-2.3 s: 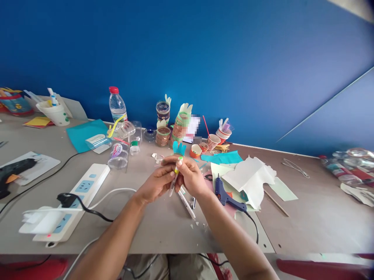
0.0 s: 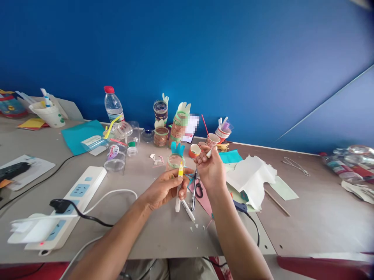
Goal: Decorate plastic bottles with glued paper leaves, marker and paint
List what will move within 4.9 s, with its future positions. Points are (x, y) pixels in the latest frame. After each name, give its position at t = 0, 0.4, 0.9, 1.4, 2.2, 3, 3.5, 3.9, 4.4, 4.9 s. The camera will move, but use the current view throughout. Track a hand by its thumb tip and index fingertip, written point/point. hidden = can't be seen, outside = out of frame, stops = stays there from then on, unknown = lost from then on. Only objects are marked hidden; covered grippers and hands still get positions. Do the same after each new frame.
white paint marker with yellow tip: (179, 187) (167, 178) (171, 185) (192, 162) (194, 157) (196, 170) (195, 172) (194, 173) (197, 172) (196, 177)
white marker cap: (209, 154) (200, 156) (190, 158) stops
cut plastic bottle with blue paper leaves: (175, 163) (175, 163) (175, 163) (175, 163) (174, 173) stops
left hand: (186, 177)/(191, 175) (167, 166)/(171, 162) (170, 169)/(174, 166) (152, 155)/(152, 155) (165, 160)/(176, 166) stops
right hand: (214, 145)/(202, 148) (197, 165)/(196, 166) (173, 192)/(159, 182) (188, 170)/(179, 162) (187, 160)/(183, 150) (193, 168)/(189, 166) (191, 170)/(186, 170) (189, 171)/(184, 172) (192, 170)/(187, 171) (188, 176)/(182, 176)

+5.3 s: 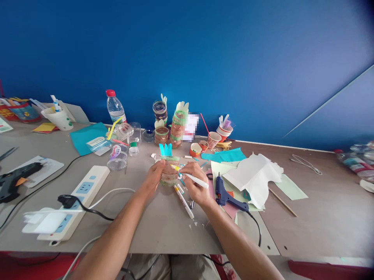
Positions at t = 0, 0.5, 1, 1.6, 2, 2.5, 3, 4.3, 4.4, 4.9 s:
white paint marker with yellow tip: (191, 177) (191, 177) (192, 176) (196, 173) (197, 172) (198, 171) (199, 169) (200, 167) (199, 167) (196, 172)
left hand: (166, 159)/(174, 164) (165, 159)/(173, 163) (165, 159)/(173, 163) (163, 158)/(172, 162) (162, 158)/(172, 161) (159, 156)/(172, 160) stops
right hand: (185, 175)/(178, 176) (185, 175)/(177, 177) (186, 173)/(180, 174) (190, 172)/(185, 172) (191, 171)/(186, 171) (192, 170)/(187, 169) (194, 169)/(189, 168) (195, 167)/(191, 165) (194, 167)/(191, 166) (190, 171)/(185, 171)

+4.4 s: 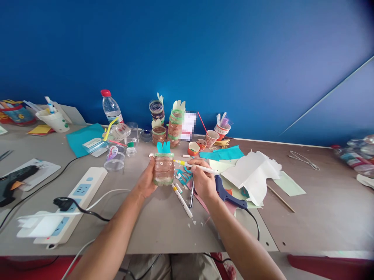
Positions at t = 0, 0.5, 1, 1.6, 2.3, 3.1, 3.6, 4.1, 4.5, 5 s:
right hand: (191, 167)/(188, 165) (187, 170)/(181, 171) (188, 168)/(183, 168) (190, 166)/(187, 165) (190, 166)/(186, 165) (196, 160)/(192, 160) (196, 162)/(192, 160) (194, 161)/(192, 164) (193, 165)/(190, 166) (190, 166)/(189, 166)

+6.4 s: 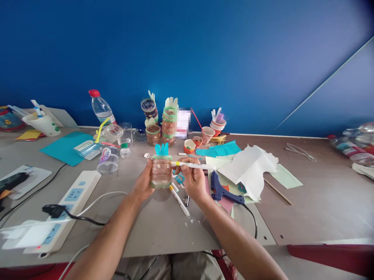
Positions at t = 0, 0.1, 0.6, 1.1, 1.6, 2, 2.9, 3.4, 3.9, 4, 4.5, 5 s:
white paint marker with yellow tip: (192, 165) (192, 165) (192, 164) (192, 164) (195, 165) (188, 173) (185, 175) (188, 172) (197, 167) (194, 169) (190, 172) (188, 174)
right hand: (182, 165)/(181, 166) (183, 164)/(182, 166) (183, 164)/(182, 165) (183, 164)/(182, 165) (185, 165)/(183, 163) (178, 172)/(173, 169) (177, 172)/(171, 171) (178, 171)/(174, 170) (188, 164)/(185, 162) (185, 167)/(182, 164) (181, 168)/(177, 167) (179, 170)/(173, 169)

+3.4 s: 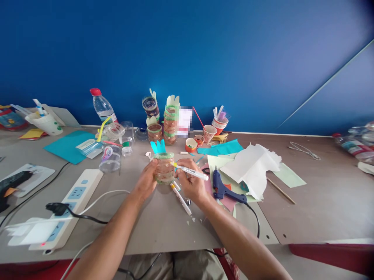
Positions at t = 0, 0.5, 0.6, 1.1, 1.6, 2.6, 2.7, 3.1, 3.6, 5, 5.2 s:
white paint marker with yellow tip: (190, 171) (199, 166) (196, 168) (192, 171) (190, 173) (192, 170) stops
left hand: (158, 157)/(168, 160) (150, 153)/(165, 158) stops
right hand: (180, 169)/(176, 169) (190, 163)/(187, 160) (187, 166)/(184, 162) (183, 167)/(179, 165) (181, 169)/(175, 168) (183, 166)/(179, 166) stops

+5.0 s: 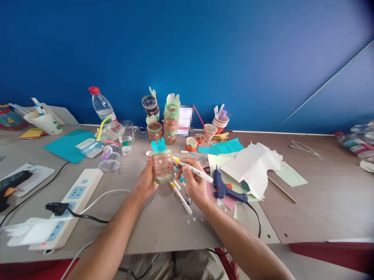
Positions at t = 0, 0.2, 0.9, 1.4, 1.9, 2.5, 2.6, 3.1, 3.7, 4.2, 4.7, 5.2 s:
white paint marker with yellow tip: (193, 170) (193, 170) (193, 168) (194, 161) (186, 171) (188, 170) (188, 170) (190, 168) (191, 168) (191, 169) (191, 171) (188, 174)
right hand: (184, 164)/(180, 164) (184, 165)/(181, 164) (185, 164)/(183, 163) (191, 155)/(186, 163) (177, 170)/(173, 170) (179, 167)/(176, 167) (179, 167)/(175, 167) (181, 165)/(178, 166) (183, 164)/(180, 165) (181, 166)/(178, 167) (180, 168)/(177, 168) (179, 170)/(174, 169)

